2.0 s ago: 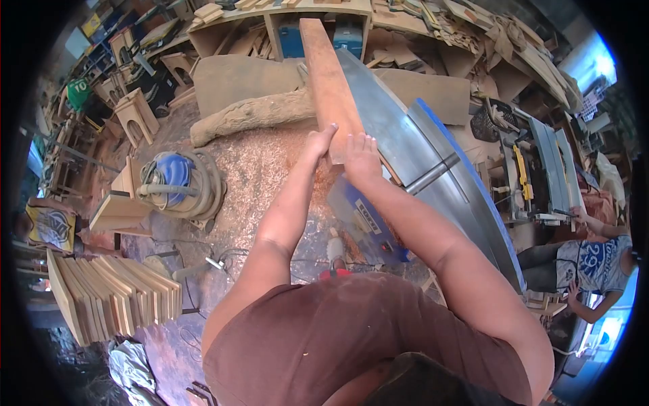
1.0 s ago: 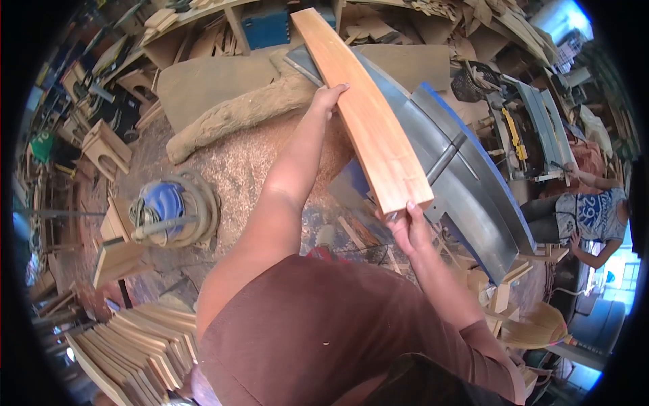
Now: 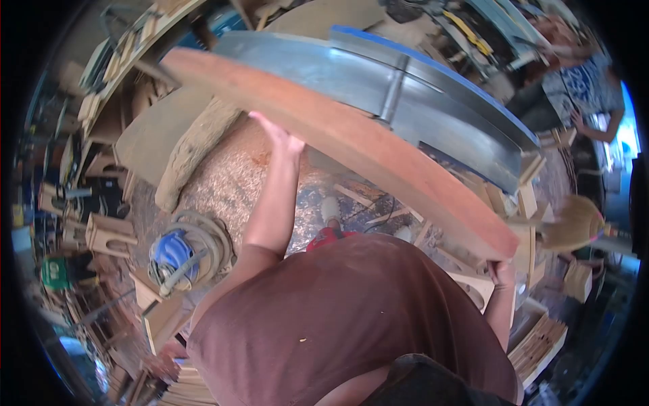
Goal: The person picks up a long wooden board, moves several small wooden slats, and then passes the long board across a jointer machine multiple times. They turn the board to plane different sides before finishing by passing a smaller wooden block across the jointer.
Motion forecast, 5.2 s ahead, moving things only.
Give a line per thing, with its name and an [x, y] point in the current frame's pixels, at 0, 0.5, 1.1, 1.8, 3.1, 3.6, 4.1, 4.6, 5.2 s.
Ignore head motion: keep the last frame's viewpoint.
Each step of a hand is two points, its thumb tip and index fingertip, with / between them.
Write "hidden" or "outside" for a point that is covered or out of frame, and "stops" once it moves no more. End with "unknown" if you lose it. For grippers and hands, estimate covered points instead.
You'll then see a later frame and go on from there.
long wooden board: [343, 132] [469, 177] [484, 148] hidden [501, 149] [498, 142] [492, 132] [482, 122] [472, 120]
left hand: [261, 104]/[279, 91] [434, 129]/[452, 95] [468, 131]/[473, 126] [484, 148]/[482, 158] [476, 108]/[457, 98] [467, 102]/[446, 91] [456, 96]/[433, 85] [435, 84]/[409, 74] [404, 71]/[376, 62]
right hand: [501, 257]/[496, 229] [534, 243]/[521, 237] [572, 204]/[562, 209] unknown

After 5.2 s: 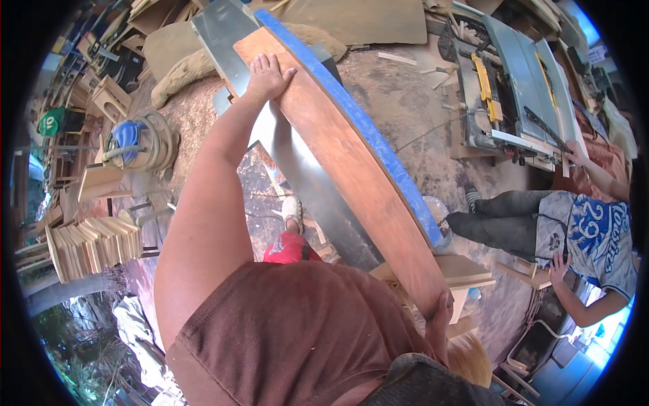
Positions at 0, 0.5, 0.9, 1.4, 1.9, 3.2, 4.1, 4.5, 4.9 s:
long wooden board: [340, 150] [333, 138] [329, 130] [322, 119] [308, 107] [294, 90] [276, 73] [266, 69] [263, 68]
left hand: [293, 66]/[270, 51] [297, 64]/[280, 52] [346, 130]/[346, 122] [333, 109]/[329, 111] [311, 84]/[308, 95] [348, 141]/[345, 132] [324, 111]/[319, 95] [309, 138]/[310, 130] [273, 208]/[270, 208]
right hand: [445, 291]/[445, 286] [440, 280]/[441, 277] [438, 275]/[437, 271] [429, 259]/[431, 254] [420, 238]/[422, 235] [364, 236]/[371, 225] [342, 193]/[339, 178] [325, 167]/[322, 154] [308, 144]/[305, 132]

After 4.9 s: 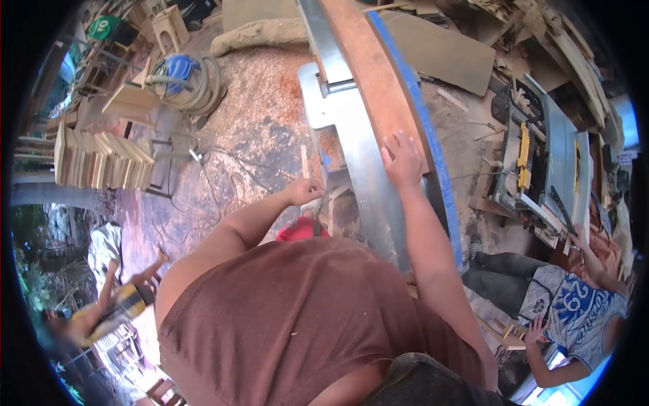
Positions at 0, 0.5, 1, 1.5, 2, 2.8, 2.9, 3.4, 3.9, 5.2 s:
long wooden board: [373, 66] [366, 60] [358, 52] [354, 48] [350, 43] [345, 34] [343, 33] [344, 30] [337, 19] [294, 1]
left hand: [322, 191]/[317, 191] [314, 209]/[312, 208] [318, 158]/[322, 164] [312, 149]/[320, 157] [310, 150]/[320, 158] [307, 149]/[319, 157] [307, 148]/[319, 157] [308, 150]/[320, 157] [306, 148]/[319, 157] [234, 191]/[242, 193]
right hand: [385, 147]/[387, 136] [377, 124]/[378, 113] [368, 103]/[369, 94] [365, 87]/[364, 81] [362, 79]/[362, 73] [356, 62]/[356, 57] [356, 60]/[355, 55] [352, 52]/[352, 48] [345, 37]/[345, 34] [290, 32]/[315, 19]

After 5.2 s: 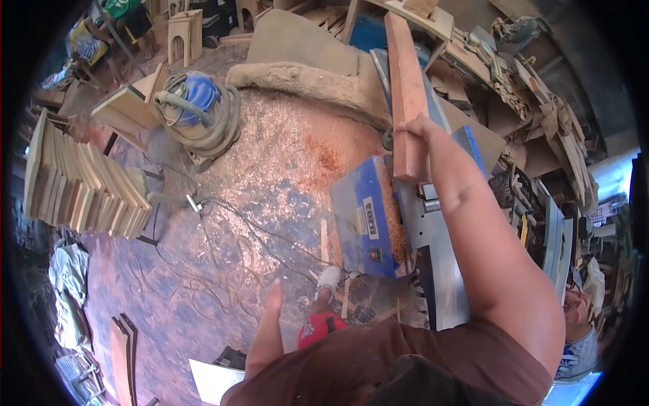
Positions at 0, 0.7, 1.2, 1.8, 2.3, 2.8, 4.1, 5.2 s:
long wooden board: [407, 86] [444, 108] [476, 151] [496, 232] [486, 273] [472, 265] [520, 348] [469, 353]
left hand: [275, 280]/[279, 280] [463, 154]/[439, 130] [501, 236]/[498, 191] [493, 314]/[508, 287] [474, 235]/[463, 212] [465, 233]/[475, 240] [531, 302]/[508, 304] [484, 352]/[468, 338]
right hand: [398, 126]/[418, 115] [466, 143]/[440, 141] [509, 213]/[480, 188] [519, 309]/[494, 289] [503, 374]/[488, 348] [464, 394]/[484, 372] [557, 382]/[569, 369] [469, 391]/[486, 383]

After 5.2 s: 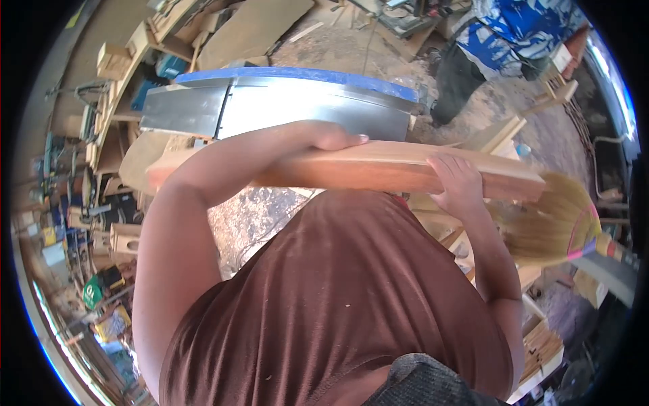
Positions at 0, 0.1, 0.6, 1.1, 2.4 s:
long wooden board: [340, 165] [351, 155] [395, 129] [371, 103] [253, 91]
left hand: [369, 137]/[351, 144] [386, 130]/[368, 133] [430, 118]/[412, 116] [293, 87]/[270, 92] [255, 99]/[267, 96]
right hand: [433, 185]/[430, 158] [443, 179]/[443, 152] [472, 166]/[476, 138] [465, 151]/[470, 123] [254, 99]/[241, 74]

